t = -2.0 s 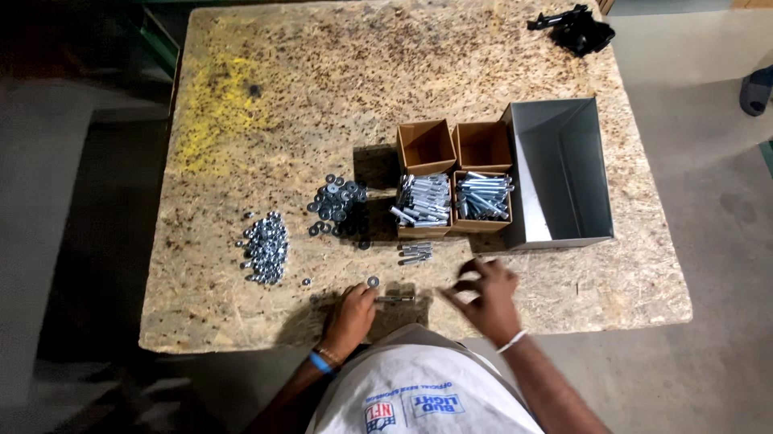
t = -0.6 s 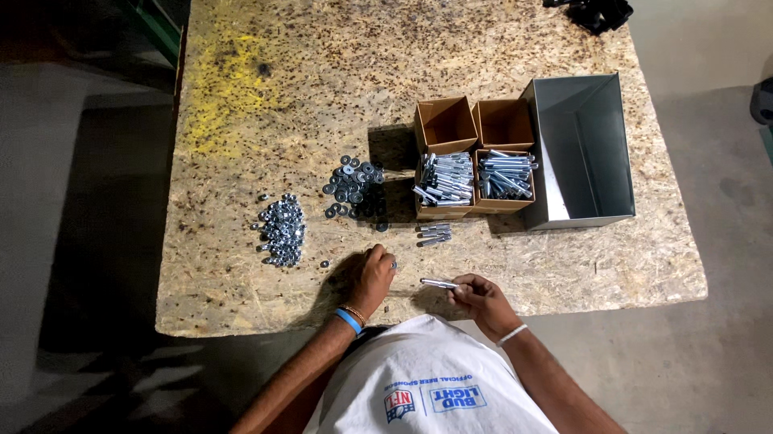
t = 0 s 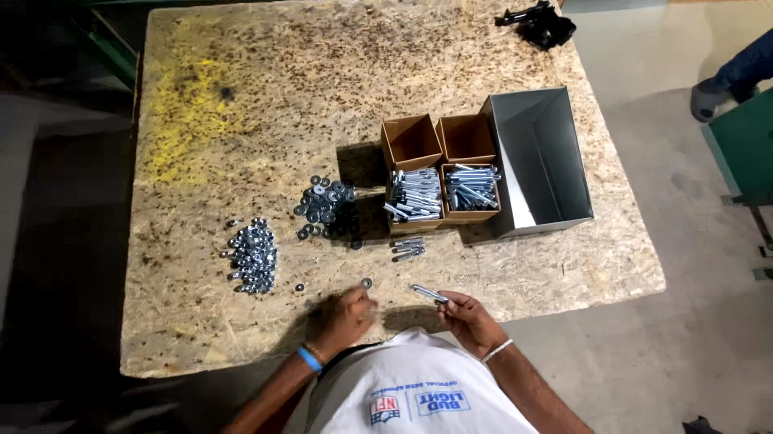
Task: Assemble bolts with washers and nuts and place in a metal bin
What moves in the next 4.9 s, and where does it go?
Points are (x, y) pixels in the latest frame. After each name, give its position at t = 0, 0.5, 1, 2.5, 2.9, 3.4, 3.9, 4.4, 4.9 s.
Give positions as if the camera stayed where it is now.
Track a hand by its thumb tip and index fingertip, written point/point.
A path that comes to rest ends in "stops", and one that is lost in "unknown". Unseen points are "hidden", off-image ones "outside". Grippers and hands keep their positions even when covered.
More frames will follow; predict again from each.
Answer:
silver sleeved anchor bolt: (431, 294) (424, 296) (438, 287) (395, 273) (380, 264) (394, 256) (389, 276) (395, 294) (395, 293)
flat steel washer: (366, 283) (366, 283) (366, 283) (367, 269) (357, 254) (386, 249) (379, 275) (382, 294) (384, 295)
small silver nut: (300, 287) (300, 287) (300, 287) (300, 287) (300, 287) (299, 289) (322, 291) (377, 294) (379, 295)
left hand: (373, 315)/(376, 307) (357, 332)/(360, 328) (309, 368)/(300, 371) (366, 270)/(367, 262) (359, 264)/(360, 250) (307, 286)/(298, 277) (328, 286)/(329, 281) (379, 299)/(380, 289) (382, 300)/(381, 288)
right hand: (448, 307)/(439, 294) (438, 308)/(430, 294) (450, 299)/(440, 283) (415, 280)/(412, 269) (393, 271)/(385, 259) (398, 256)/(386, 260) (396, 279)/(385, 277) (399, 296)/(390, 295) (400, 296)/(391, 292)

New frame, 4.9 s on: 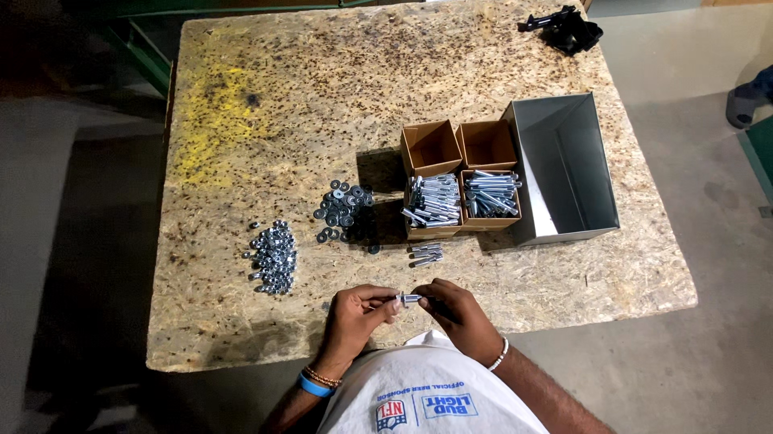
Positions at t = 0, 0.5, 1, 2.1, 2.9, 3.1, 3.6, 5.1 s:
silver sleeved anchor bolt: (413, 298) (414, 280) (410, 273) (428, 276) (444, 287) (441, 285) (479, 230) (547, 205)
flat steel washer: (402, 299) (403, 280) (399, 274) (416, 276) (434, 285) (430, 284) (468, 225) (539, 194)
small silver nut: (397, 299) (398, 280) (394, 275) (414, 275) (430, 284) (426, 283) (466, 223) (536, 191)
left hand: (400, 305)/(399, 292) (400, 283)/(400, 275) (397, 274)/(390, 286) (397, 289)/(414, 277) (431, 280)/(418, 293) (428, 278)/(423, 285) (415, 276)/(412, 265) (403, 275)/(395, 282)
right hand: (419, 301)/(409, 297) (422, 284)/(414, 281) (422, 279)/(410, 267) (432, 280)/(423, 276) (449, 289)/(439, 282) (447, 288)/(439, 282) (494, 245)/(483, 254) (475, 210)/(485, 186)

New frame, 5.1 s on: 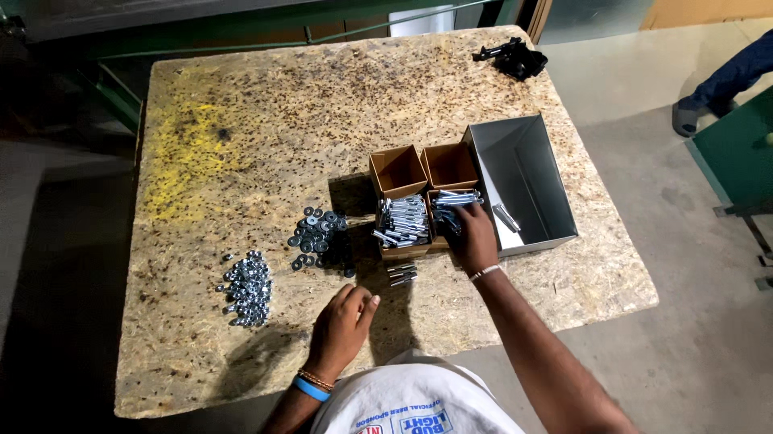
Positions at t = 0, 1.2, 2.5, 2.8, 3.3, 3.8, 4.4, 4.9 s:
silver threaded bolt: hidden (462, 254) (428, 243) (411, 253) (403, 256) (377, 283) (404, 293) (395, 288)
silver slotted anchor sleeve: hidden (390, 211) (380, 247) (363, 265) (353, 268) (370, 283) (403, 292) (395, 288)
left hand: (376, 299)/(369, 306) (389, 218)/(393, 213) (361, 252)/(345, 256) (338, 270)/(329, 277) (331, 274)/(324, 279) (368, 288)/(350, 284) (351, 280)/(350, 283) (355, 278)/(357, 276)
right hand: (443, 231)/(450, 207) (485, 254)/(485, 252) (454, 240)/(454, 238) (437, 247)/(437, 245) (428, 251)/(428, 249) (396, 282)/(389, 284) (414, 297)/(416, 298) (396, 291)/(397, 294)

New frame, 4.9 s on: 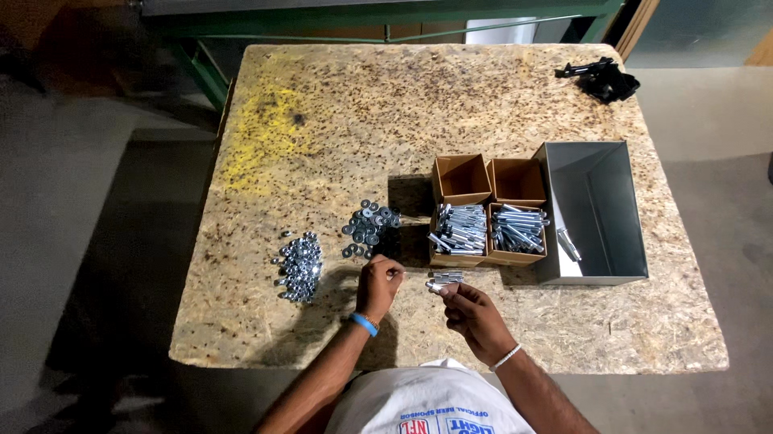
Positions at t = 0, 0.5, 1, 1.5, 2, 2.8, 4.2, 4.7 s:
silver threaded bolt: (443, 291) (420, 290) (419, 289) (416, 289) (425, 296) (447, 304) (452, 293) (451, 295)
silver slotted anchor sleeve: (443, 291) (422, 291) (419, 289) (416, 289) (425, 296) (447, 304) (449, 293) (451, 295)
flat steel washer: (397, 271) (408, 287) (410, 285) (406, 287) (407, 296) (428, 303) (430, 292) (432, 293)
small silver nut: hidden hidden hidden (312, 299) (400, 297) (424, 305) (424, 291) (429, 293)
left hand: (401, 274)/(404, 272) (403, 299)/(409, 286) (315, 305)/(306, 302) (322, 301)/(321, 298) (405, 301)/(399, 288) (430, 312)/(427, 299) (431, 298)/(425, 284) (431, 299)/(429, 287)
right hand: (444, 294)/(444, 296) (425, 293)/(426, 295) (423, 292)/(422, 292) (422, 295)/(420, 292) (423, 301)/(421, 296) (444, 309)/(444, 304) (446, 297)/(447, 297) (448, 299)/(448, 296)

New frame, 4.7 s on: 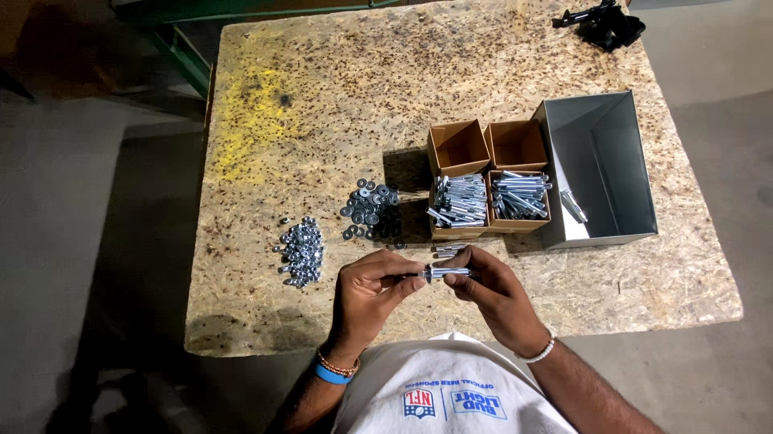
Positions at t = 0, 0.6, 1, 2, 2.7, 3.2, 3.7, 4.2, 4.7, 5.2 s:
silver threaded bolt: (448, 272) (443, 267) (446, 259) (443, 264) (467, 269) (590, 205) (585, 206) (580, 206) stops
silver slotted anchor sleeve: (448, 272) (442, 267) (446, 259) (442, 264) (467, 269) (590, 205) (585, 206) (580, 206) stops
flat steel washer: (429, 272) (422, 267) (427, 260) (423, 264) (450, 269) hidden hidden hidden hidden hidden
small silver nut: (424, 274) (419, 267) (420, 260) (418, 265) (444, 269) hidden hidden hidden hidden hidden
silver threaded bolt: hidden hidden hidden hidden hidden hidden hidden (554, 178) (540, 216) (481, 249)
silver slotted anchor sleeve: hidden hidden hidden hidden hidden hidden hidden (442, 216) (436, 217) (408, 232)
left hand: (426, 279)/(423, 267) (422, 273)/(418, 262) (420, 267)/(419, 240) (418, 264)/(421, 261) (437, 277)/(437, 273) (414, 265)/(416, 256) (395, 266)/(399, 266) (410, 262)/(410, 259) (433, 213)/(426, 209) (385, 233)/(386, 227)
right hand: (445, 277)/(445, 274) (439, 270)/(440, 270) (443, 264)/(443, 263) (436, 268)/(434, 263) (474, 269)/(468, 262) (580, 201)/(587, 199) (554, 187)/(555, 179) (557, 184)/(547, 176) (561, 224)/(539, 216) (485, 251)/(479, 248)

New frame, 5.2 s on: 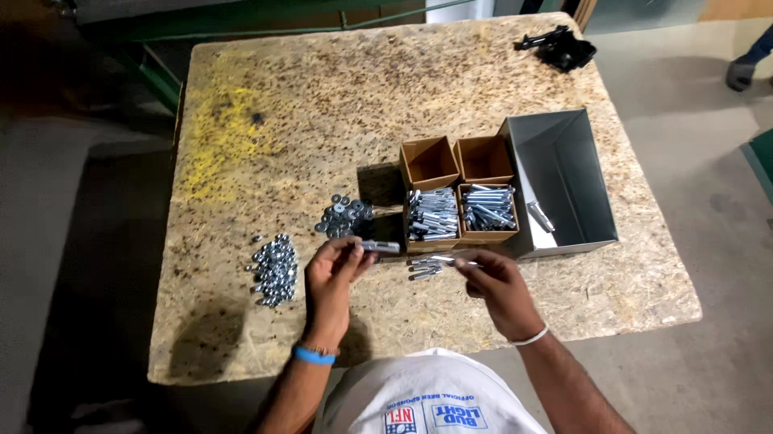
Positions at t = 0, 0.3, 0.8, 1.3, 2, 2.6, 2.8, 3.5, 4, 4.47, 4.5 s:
silver threaded bolt: (453, 260) (418, 272) (401, 284) (398, 293) (409, 283) (379, 288) (373, 287) (378, 290) (387, 293) stops
silver slotted anchor sleeve: (380, 246) (366, 274) (354, 288) (393, 292) (406, 283) (377, 290) (370, 288) (376, 291) (385, 294) stops
flat steel washer: hidden hidden hidden hidden (330, 252) (364, 287) (364, 285) (369, 287) (371, 294) stops
small silver nut: hidden hidden hidden hidden hidden hidden hidden (283, 286) (357, 296) (366, 296) (367, 295)
left hand: (358, 248)/(359, 242) (348, 276)/(348, 267) (339, 289)/(339, 282) (374, 296)/(371, 273) (341, 257)/(341, 262) (366, 303)/(365, 286) (320, 305)/(315, 293) (297, 299)/(297, 301) (362, 300)/(358, 286) (371, 301)/(366, 290) (372, 300)/(367, 290)
right hand: (457, 263)/(451, 260) (418, 274)/(413, 273) (401, 284)/(399, 287) (404, 296)/(398, 298) (411, 285)/(409, 288) (379, 286)/(379, 292) (377, 286)/(376, 291) (381, 287)/(380, 294) (383, 293)/(379, 293) stops

